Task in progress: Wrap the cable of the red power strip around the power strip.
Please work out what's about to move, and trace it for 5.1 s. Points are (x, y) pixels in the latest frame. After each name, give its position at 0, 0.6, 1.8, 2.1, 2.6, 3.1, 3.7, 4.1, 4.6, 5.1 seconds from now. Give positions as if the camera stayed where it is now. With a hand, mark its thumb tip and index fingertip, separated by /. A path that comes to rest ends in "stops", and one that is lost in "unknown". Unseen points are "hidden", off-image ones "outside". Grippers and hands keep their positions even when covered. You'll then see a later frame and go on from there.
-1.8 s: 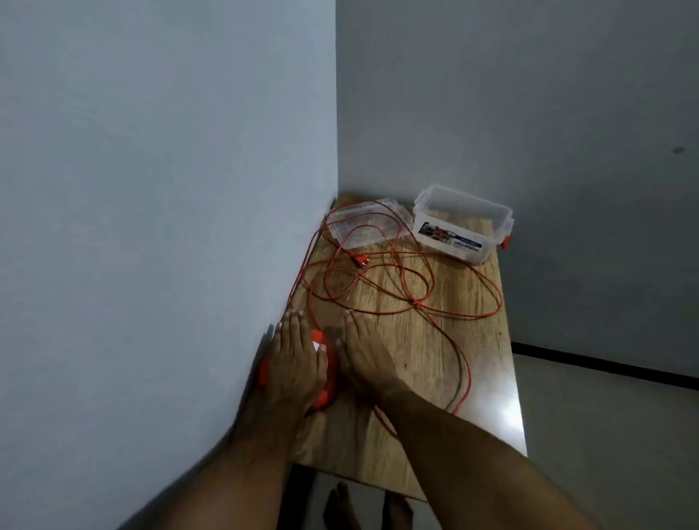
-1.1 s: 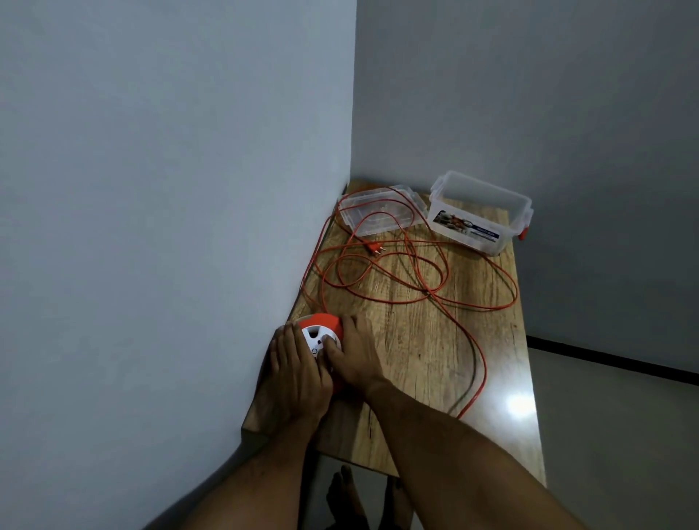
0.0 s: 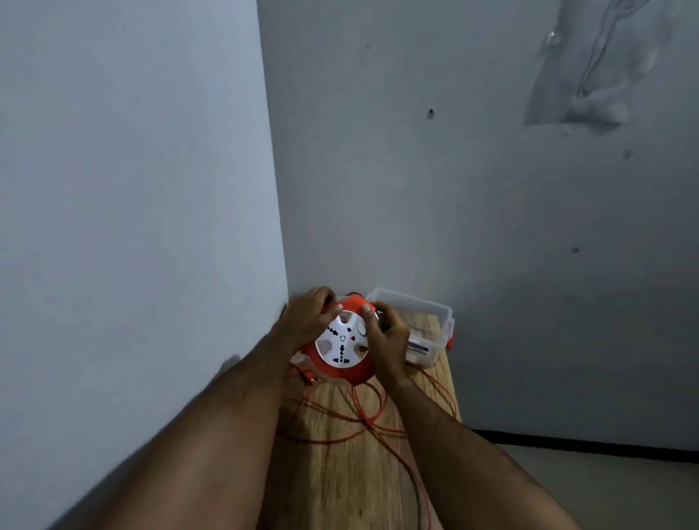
red and white power strip reel with cable: (342, 339) (362, 323) (353, 320) (349, 311) (354, 314) (348, 309) (351, 318) (362, 313) (352, 315) (358, 317)
left hand: (342, 305)/(334, 305) (380, 290)/(360, 297) (373, 291)/(354, 301) (372, 277)/(352, 285) (378, 282)/(355, 291) (367, 275)/(349, 286) (374, 282)/(356, 291) (384, 282)/(361, 288) (373, 282)/(354, 294) (380, 283)/(358, 293)
right hand: (366, 307)/(366, 307) (384, 292)/(385, 289) (375, 295)/(382, 299) (347, 329)/(352, 302) (344, 304)/(367, 302) (359, 313)/(362, 297) (352, 344)/(340, 313) (357, 299)/(370, 310) (342, 337)/(352, 300) (348, 303)/(375, 302)

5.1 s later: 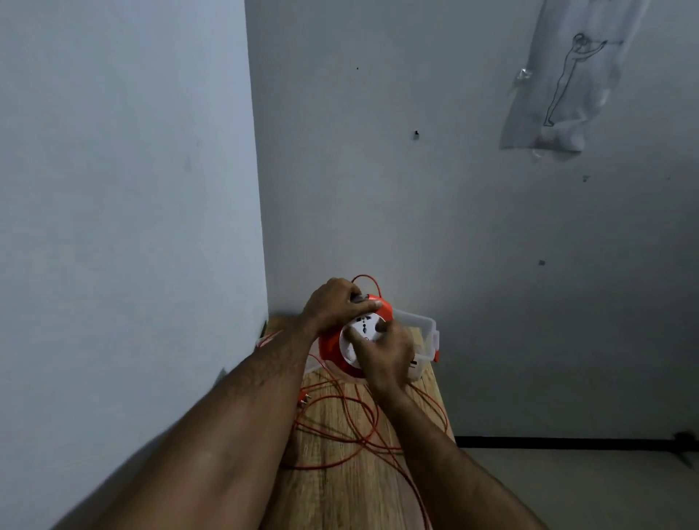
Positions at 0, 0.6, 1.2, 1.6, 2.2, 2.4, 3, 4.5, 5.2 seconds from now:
right hand: (349, 323)/(374, 320) (350, 358)/(361, 320) (358, 321)/(374, 327) (377, 325)/(387, 328) (357, 367)/(353, 333) (348, 344)/(362, 319) (364, 328)/(371, 329) (363, 365)/(357, 317) (357, 324)/(379, 332)

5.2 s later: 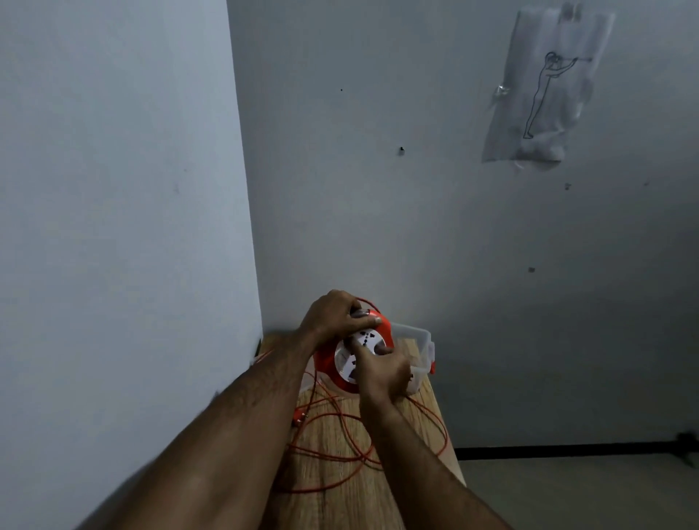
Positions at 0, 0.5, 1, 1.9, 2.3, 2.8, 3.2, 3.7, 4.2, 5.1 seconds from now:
left hand: (378, 317)/(354, 325) (373, 306)/(351, 321) (380, 315)/(355, 325) (382, 316)/(359, 325) (384, 317)/(359, 324) (372, 311)/(350, 324) (370, 309)/(349, 322) (371, 306)/(350, 318) (366, 308)/(345, 324) (380, 311)/(358, 323)
right hand: (350, 339)/(373, 346) (349, 368)/(360, 330) (348, 342)/(368, 335) (346, 364)/(366, 329) (357, 335)/(377, 355) (348, 376)/(349, 346) (355, 378)/(345, 349) (341, 365)/(349, 327) (348, 344)/(370, 327) (352, 343)/(377, 328)

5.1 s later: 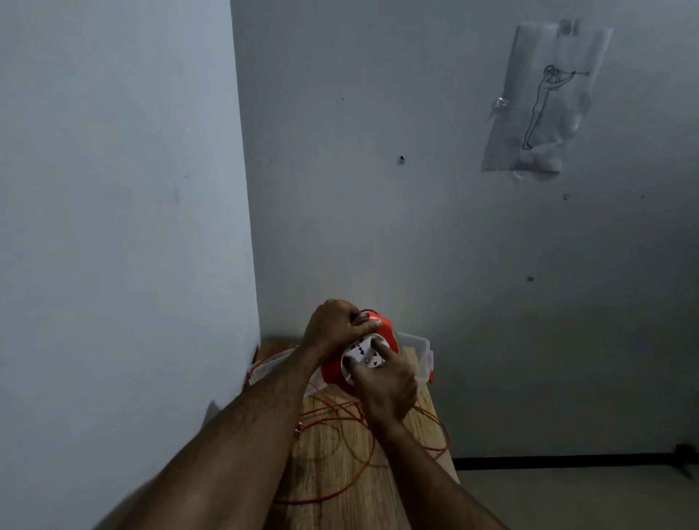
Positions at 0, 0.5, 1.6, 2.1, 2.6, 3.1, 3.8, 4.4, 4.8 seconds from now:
left hand: (379, 319)/(357, 332) (365, 314)/(344, 329) (372, 317)/(348, 330) (373, 317)/(356, 329) (379, 321)/(355, 332) (369, 308)/(351, 326) (370, 318)/(351, 334) (369, 328)/(350, 345) (370, 319)/(350, 336)
right hand: (350, 352)/(376, 337) (358, 355)/(378, 338) (350, 340)/(364, 359) (345, 363)/(362, 323) (349, 348)/(372, 343) (374, 350)/(383, 343) (339, 361)/(360, 332) (369, 351)/(370, 363) (344, 372)/(364, 339)

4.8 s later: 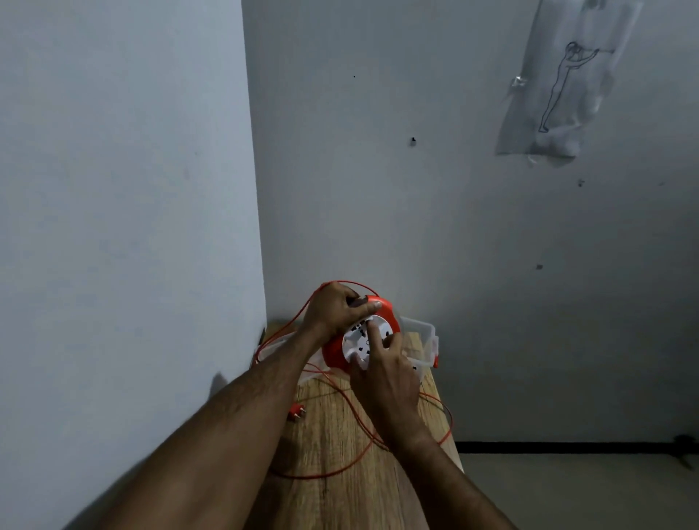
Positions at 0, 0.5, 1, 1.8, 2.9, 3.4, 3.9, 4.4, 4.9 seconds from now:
red and white power strip reel with cable: (364, 337) (370, 332) (373, 334) (358, 338) (319, 348) (311, 358) (306, 377) (297, 373) (292, 385)
left hand: (379, 301)/(358, 318) (383, 295)/(364, 313) (389, 302)/(368, 314) (370, 302)/(354, 315) (326, 310)/(314, 323) (321, 320)/(306, 334) (316, 340)/(301, 345) (297, 335)/(287, 349) (299, 346)/(286, 352)
right hand: (352, 353)/(372, 321) (359, 332)/(385, 311) (389, 320)/(369, 330) (355, 375)/(349, 333) (318, 370)/(324, 335) (298, 382)/(308, 339) (298, 364)/(309, 379) (298, 404)/(291, 358) (278, 399)/(295, 363)

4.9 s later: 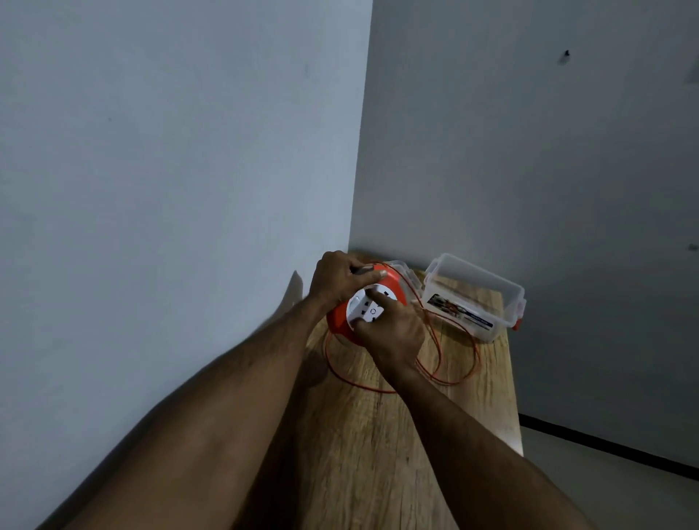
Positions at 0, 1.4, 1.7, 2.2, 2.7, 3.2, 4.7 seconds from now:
left hand: (381, 270)/(366, 274) (382, 267)/(369, 274) (384, 260)/(370, 270) (380, 261)/(363, 271) (377, 256)/(364, 264) (386, 257)/(372, 265) (391, 257)/(375, 266)
right hand: (354, 314)/(374, 286) (355, 323)/(362, 279) (353, 303)/(373, 278) (361, 289)/(370, 307) (363, 318)/(370, 275) (360, 292)/(391, 280) (372, 282)/(387, 295)

